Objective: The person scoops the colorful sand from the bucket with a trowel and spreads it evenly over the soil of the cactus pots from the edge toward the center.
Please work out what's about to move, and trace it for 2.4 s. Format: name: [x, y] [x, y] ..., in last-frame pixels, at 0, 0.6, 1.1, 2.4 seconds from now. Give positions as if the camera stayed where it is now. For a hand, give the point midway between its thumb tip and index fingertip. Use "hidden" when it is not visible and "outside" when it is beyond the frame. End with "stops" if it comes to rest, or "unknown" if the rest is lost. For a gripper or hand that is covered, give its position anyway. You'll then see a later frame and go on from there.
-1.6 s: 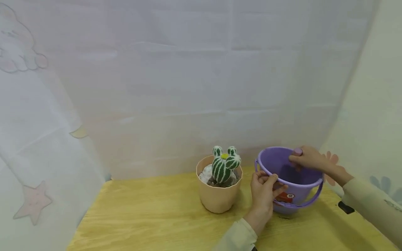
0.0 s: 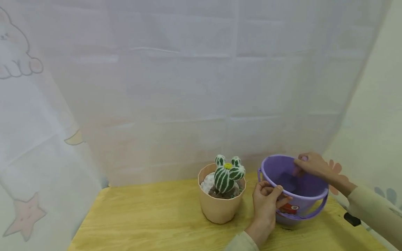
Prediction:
purple trowel with pink handle: [299, 171] [303, 172] [292, 179] [296, 182]
right hand: [291, 165] [300, 166] [289, 173] [292, 179]

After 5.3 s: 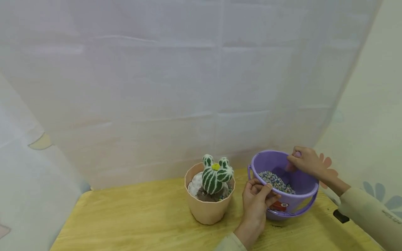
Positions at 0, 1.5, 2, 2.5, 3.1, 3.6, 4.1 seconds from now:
purple trowel with pink handle: [290, 168] [299, 175] [299, 172] [297, 164] [297, 165] [295, 164] [293, 164]
left hand: [262, 181] [262, 182] [261, 182] [261, 182] [262, 182] [260, 193] [208, 186]
right hand: [286, 158] [302, 165] [309, 162] [310, 157] [309, 157] [308, 156] [304, 158]

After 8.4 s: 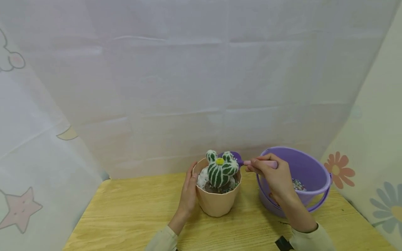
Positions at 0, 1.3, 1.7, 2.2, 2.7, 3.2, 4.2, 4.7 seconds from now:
purple trowel with pink handle: hidden [279, 159] [297, 158] [302, 165] [298, 169] [300, 171] stops

